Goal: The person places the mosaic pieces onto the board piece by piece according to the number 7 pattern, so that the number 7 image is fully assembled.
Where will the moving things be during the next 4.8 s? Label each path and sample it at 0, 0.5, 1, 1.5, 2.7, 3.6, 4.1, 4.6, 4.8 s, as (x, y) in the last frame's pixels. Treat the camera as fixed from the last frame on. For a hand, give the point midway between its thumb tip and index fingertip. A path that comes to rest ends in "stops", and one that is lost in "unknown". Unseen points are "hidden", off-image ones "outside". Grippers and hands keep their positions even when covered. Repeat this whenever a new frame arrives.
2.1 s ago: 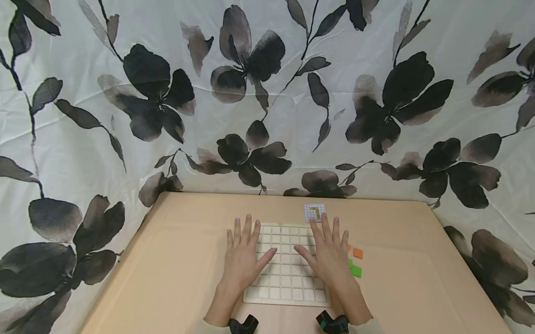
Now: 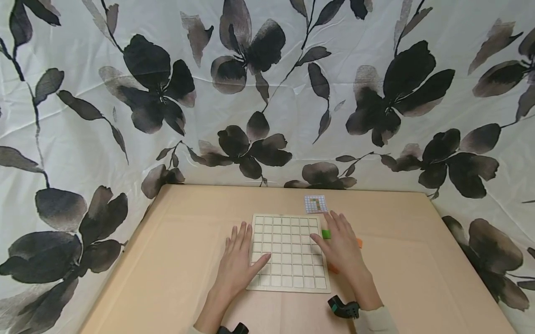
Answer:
orange square mosaic tile: (348, 236) (348, 236) (348, 236) (348, 236) (348, 236) (346, 231) (344, 229) (342, 227) (340, 226)
left hand: (257, 242) (258, 253) (257, 261) (259, 266) (259, 272) stops
right hand: (318, 226) (326, 226) (329, 227) (337, 229) (345, 235) (342, 233) (340, 231) (338, 228) (337, 227)

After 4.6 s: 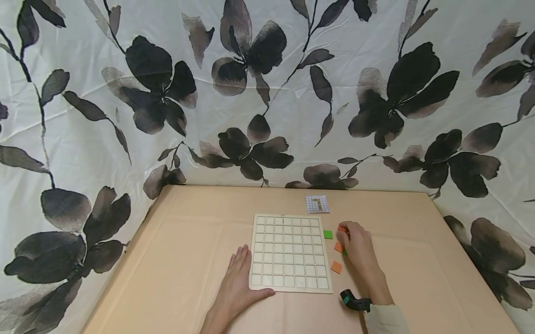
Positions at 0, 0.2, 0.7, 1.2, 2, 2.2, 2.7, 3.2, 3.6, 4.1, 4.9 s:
orange square mosaic tile: (342, 230) (340, 229) (334, 225) (324, 224) (304, 226) (300, 226) (289, 227) (281, 229) stops
right hand: (339, 230) (338, 229) (332, 227) (321, 226) (302, 227) (299, 227) (288, 228) (279, 229) stops

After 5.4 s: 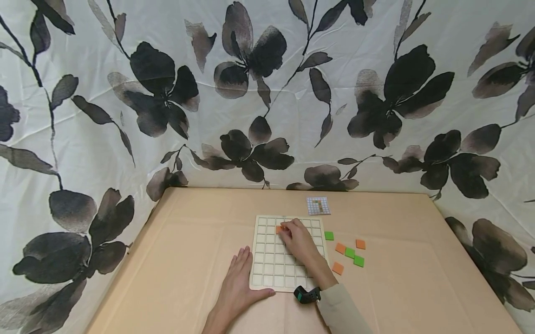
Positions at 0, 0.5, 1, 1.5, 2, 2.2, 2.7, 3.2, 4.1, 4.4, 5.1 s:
right hand: (278, 230) (280, 231) (286, 231) (293, 231) (300, 231) (303, 231) (311, 229) (321, 229) (327, 230) (328, 232) (327, 237)

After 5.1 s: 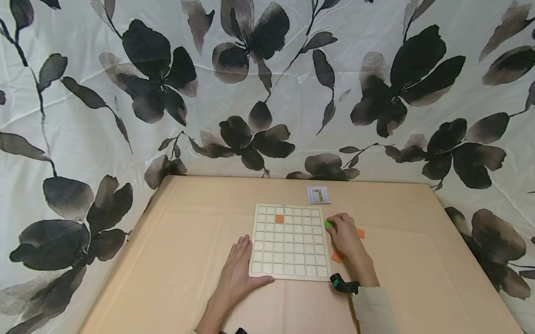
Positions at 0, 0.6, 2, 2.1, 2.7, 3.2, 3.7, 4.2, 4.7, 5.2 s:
green square mosaic tile: (329, 225) (330, 225) (320, 218) (318, 218) (308, 217) (302, 217) (294, 219) (291, 219) stops
right hand: (327, 226) (328, 226) (321, 220) (320, 220) (310, 217) (303, 217) (295, 218) (291, 219) stops

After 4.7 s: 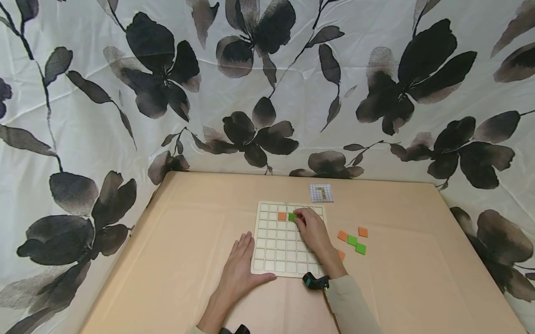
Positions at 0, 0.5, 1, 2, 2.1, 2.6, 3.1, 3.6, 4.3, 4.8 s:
right hand: (292, 217) (291, 217) (291, 217) (291, 219) (291, 220) (291, 220) (296, 218) (304, 217) (315, 221) (322, 221)

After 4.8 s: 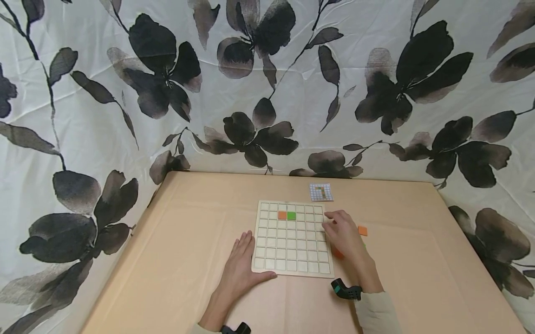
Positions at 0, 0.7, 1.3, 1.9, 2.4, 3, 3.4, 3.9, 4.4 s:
orange square mosaic tile: hidden hidden hidden (342, 235) (342, 234) (343, 233) (342, 231) (339, 228) (332, 226)
right hand: (323, 221) (331, 224) (337, 229) (338, 236) (339, 237) (339, 236) (337, 232) (334, 229) (329, 226)

